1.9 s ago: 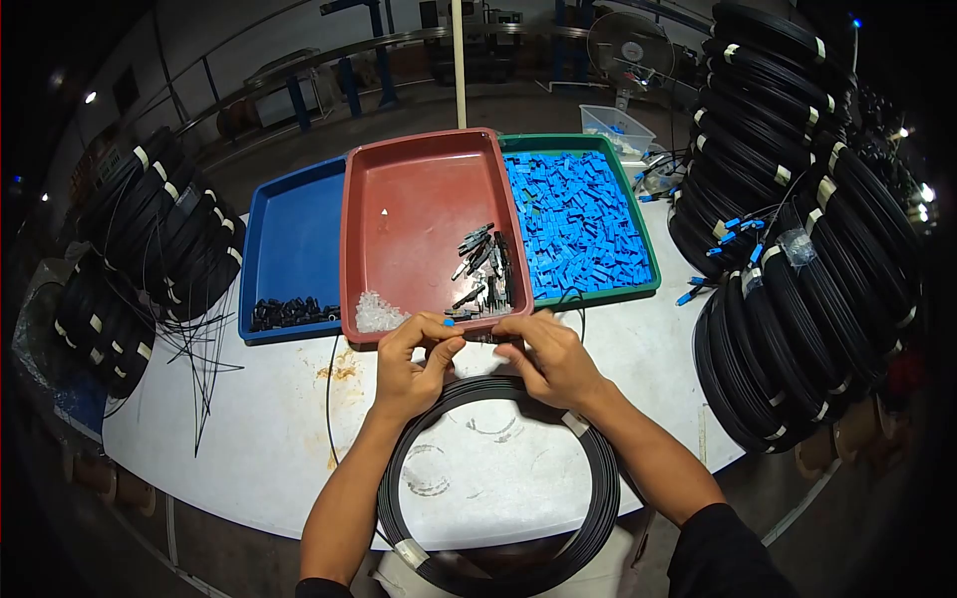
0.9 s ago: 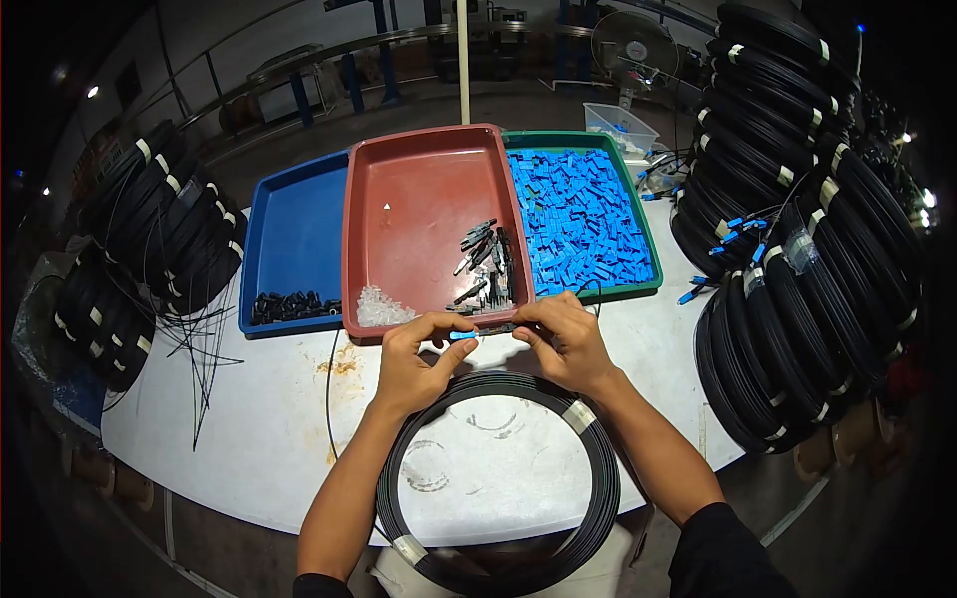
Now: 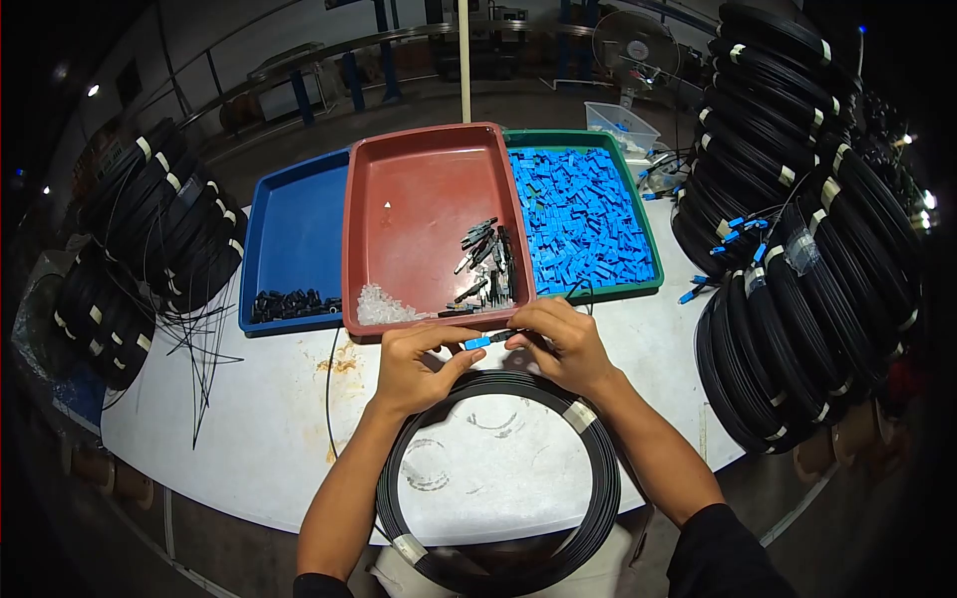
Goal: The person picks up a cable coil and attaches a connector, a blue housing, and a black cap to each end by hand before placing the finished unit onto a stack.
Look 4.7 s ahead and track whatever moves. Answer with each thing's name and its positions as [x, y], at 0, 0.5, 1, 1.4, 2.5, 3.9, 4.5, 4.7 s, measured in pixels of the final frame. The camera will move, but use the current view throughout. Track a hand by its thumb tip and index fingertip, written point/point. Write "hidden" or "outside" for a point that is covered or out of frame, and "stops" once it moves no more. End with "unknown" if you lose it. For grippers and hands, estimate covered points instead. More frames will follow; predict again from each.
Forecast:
blue connector housing: [476, 342] [476, 351] [473, 359] [472, 364] [476, 350] [361, 371] stops
black connector body: [498, 336] [500, 343] [497, 349] [494, 355] [498, 342] [378, 361] [371, 365] [371, 365]
left hand: [478, 351]/[476, 335] [480, 358]/[478, 341] [479, 363]/[476, 346] [484, 369]/[479, 355] [482, 357]/[478, 339] [362, 366]/[357, 359] [305, 361]/[308, 352] [299, 360]/[303, 352]
right hand: [509, 340]/[516, 326] [518, 342]/[514, 333] [520, 348]/[512, 339] [511, 354]/[509, 347] [527, 348]/[513, 330] [466, 449]/[460, 414] [369, 530]/[380, 457] [395, 524]/[382, 457]

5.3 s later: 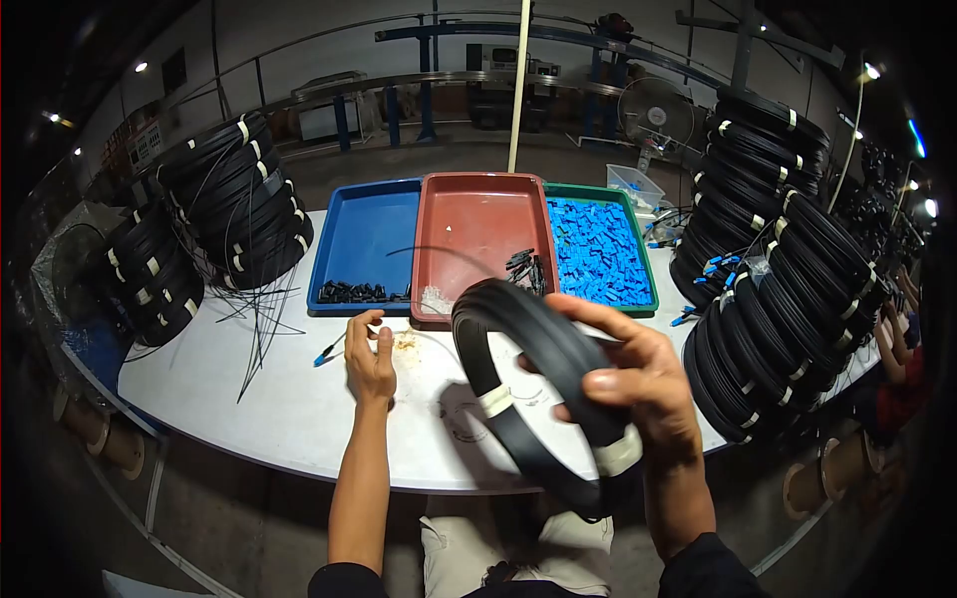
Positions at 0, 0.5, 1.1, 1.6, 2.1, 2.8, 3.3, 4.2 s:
black cable coil: [546, 396] [579, 399] [549, 425] [550, 426] [549, 426] [551, 424] [538, 432] [520, 420]
blue connector housing: [320, 360] [368, 220] [643, 316] [634, 309] [634, 309] [634, 309] [634, 309] hidden
black connector body: [329, 350] [382, 227] [628, 316] [622, 325] [622, 325] hidden hidden hidden
left hand: [383, 325]/[378, 313] [438, 342]/[432, 321] [479, 357]/[472, 342] [464, 359]/[469, 345] [464, 362]/[473, 351] [484, 358]/[477, 345] [463, 406]/[459, 372] [331, 286]/[333, 281]
right hand: [589, 382]/[553, 299] [666, 344]/[645, 318] [635, 371]/[616, 362] [630, 362]/[629, 356] [653, 353]/[650, 344] [633, 320]/[633, 320] [517, 296]/[518, 296] [432, 317]/[435, 314]

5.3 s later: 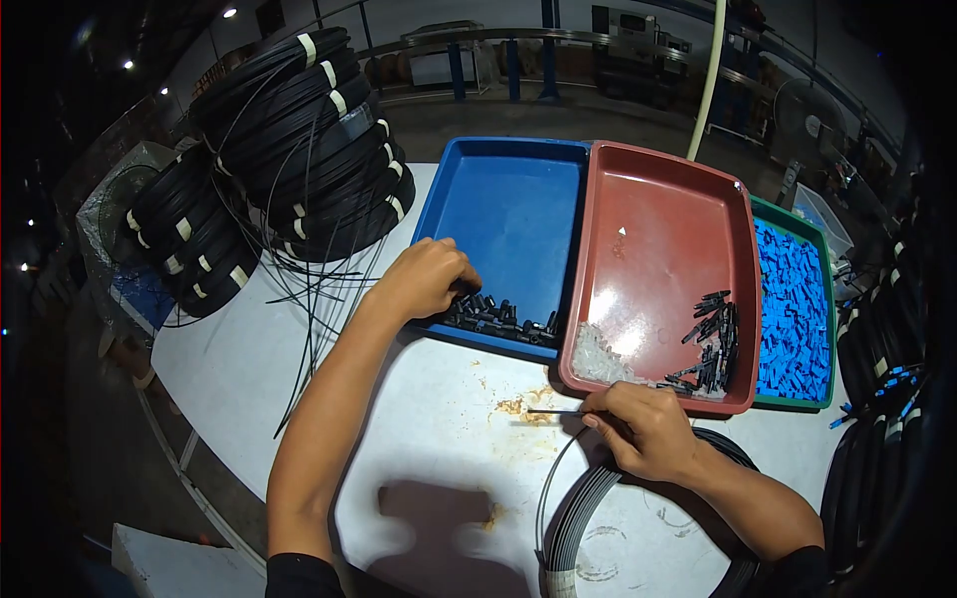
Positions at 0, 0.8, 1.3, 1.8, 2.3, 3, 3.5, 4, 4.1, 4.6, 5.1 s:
left hand: [458, 292]/[476, 281] [503, 308]/[502, 291] [651, 380]/[651, 364] [410, 293]/[413, 279] [438, 297]/[455, 286] [462, 309]/[469, 298] [471, 291]/[492, 281] [456, 266]/[495, 244] [438, 265]/[474, 240] [450, 290]/[461, 282] [443, 294]/[461, 280]
right hand: [590, 420]/[594, 413] [658, 394]/[649, 381] [721, 414]/[717, 407] [586, 400]/[590, 393] [547, 413]/[549, 409] [547, 421]/[551, 412] stops

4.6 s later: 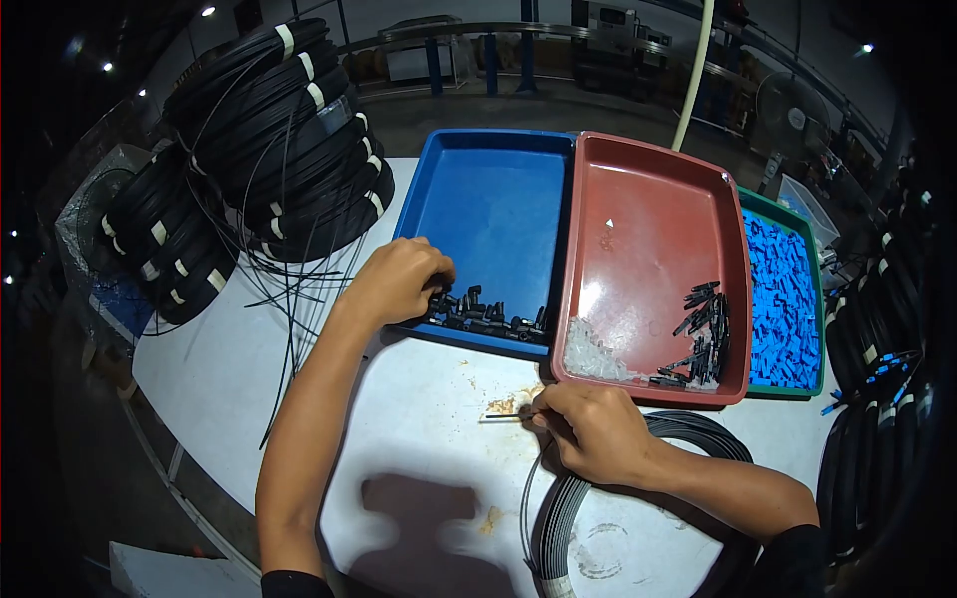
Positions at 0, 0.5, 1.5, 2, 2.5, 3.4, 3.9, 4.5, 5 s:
small black cap: hidden hidden [457, 299] [557, 301] [731, 377] [727, 418] [724, 420] [740, 425] hidden
left hand: [434, 288]/[446, 279] [428, 292]/[445, 277] [458, 301]/[455, 293] [556, 300]/[555, 293] [727, 384]/[731, 368] [718, 425]/[722, 413] [714, 427]/[721, 414] [725, 433]/[731, 413] [725, 447]/[731, 437]
right hand: [547, 423]/[547, 416] [544, 423]/[543, 413] [550, 425]/[548, 418] [619, 411]/[622, 406] [762, 402]/[759, 395] [760, 426]/[762, 426] [757, 435]/[762, 434] [753, 434]/[757, 432] [739, 453]/[746, 437]

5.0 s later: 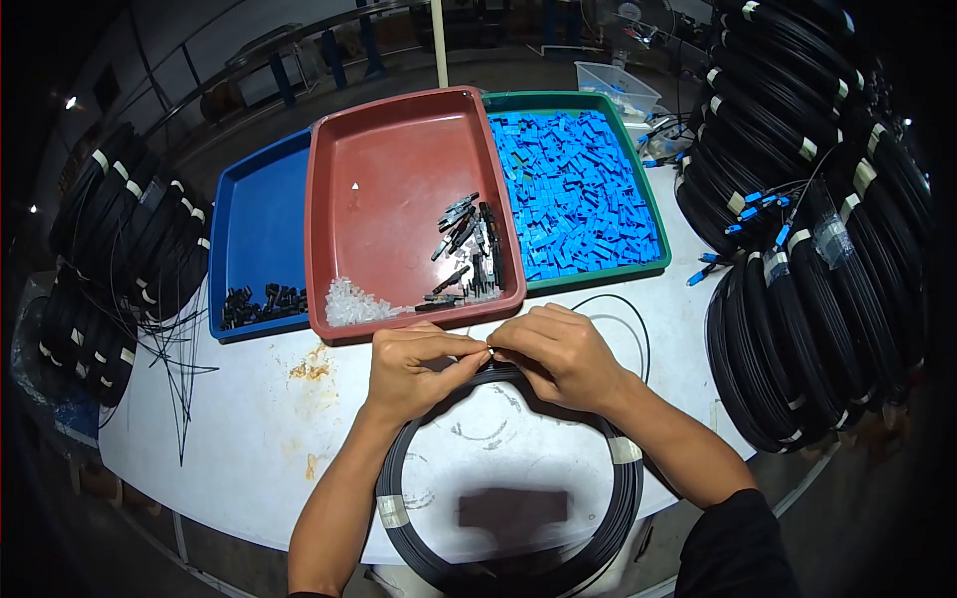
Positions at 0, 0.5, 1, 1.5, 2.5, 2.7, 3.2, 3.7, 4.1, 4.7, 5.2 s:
black connector body: hidden hidden hidden [451, 275] [483, 315] [478, 338] [472, 365] [453, 355] stops
left hand: [481, 356]/[481, 344] [482, 364]/[482, 353] [433, 302]/[437, 287] [439, 288]/[445, 267] [462, 325]/[473, 315] [461, 349]/[472, 336] [476, 369]/[483, 341] [470, 358]/[480, 322] [469, 358]/[470, 327] [473, 366]/[466, 334] [463, 361]/[440, 322]
right hand: [507, 358]/[496, 340] [507, 363]/[497, 349] [506, 356]/[497, 344] [507, 357]/[498, 345] [506, 349]/[500, 336] [504, 358]/[497, 347] [502, 373]/[495, 362] [503, 372]/[496, 359] [512, 376]/[496, 363] [514, 375]/[498, 364] [511, 367]/[504, 357]

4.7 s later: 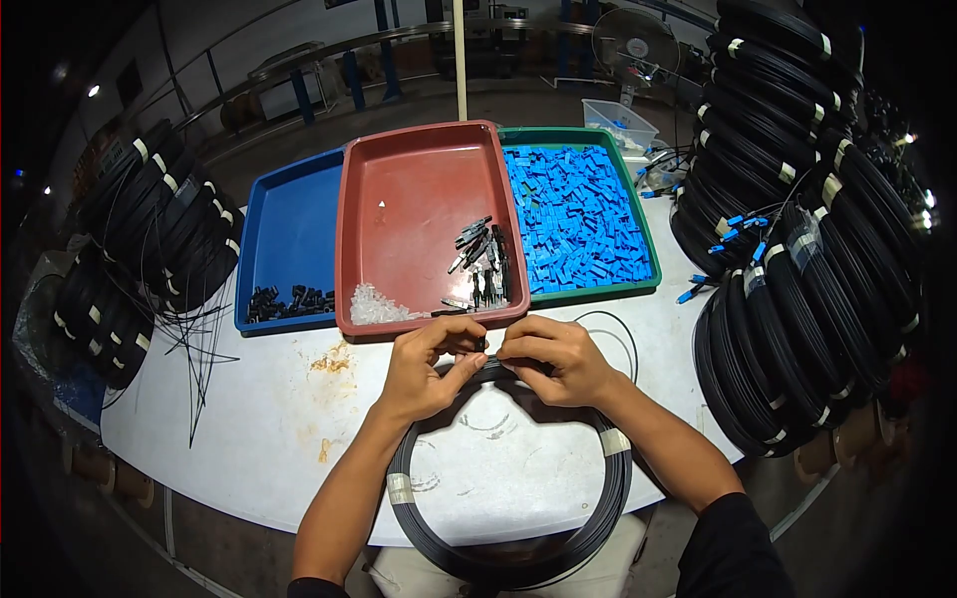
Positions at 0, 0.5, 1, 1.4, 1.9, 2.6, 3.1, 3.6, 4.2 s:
black connector body: [467, 345] [466, 347] [487, 350] [496, 355] [484, 353] [495, 355] [477, 357] [479, 362] [503, 359]
left hand: [482, 359]/[478, 330] [474, 354]/[457, 317] [484, 357]/[472, 335] [483, 358]/[480, 346] [488, 365]/[486, 338] [486, 360]/[480, 344] [489, 362]/[485, 350] [494, 366]/[493, 349] [493, 370]/[497, 357]
right hand: [517, 367]/[505, 355] [515, 360]/[509, 349] [517, 348]/[514, 342] [518, 352]/[514, 346] [517, 355]/[512, 347] [517, 364]/[510, 346] [530, 364]/[520, 349] stops

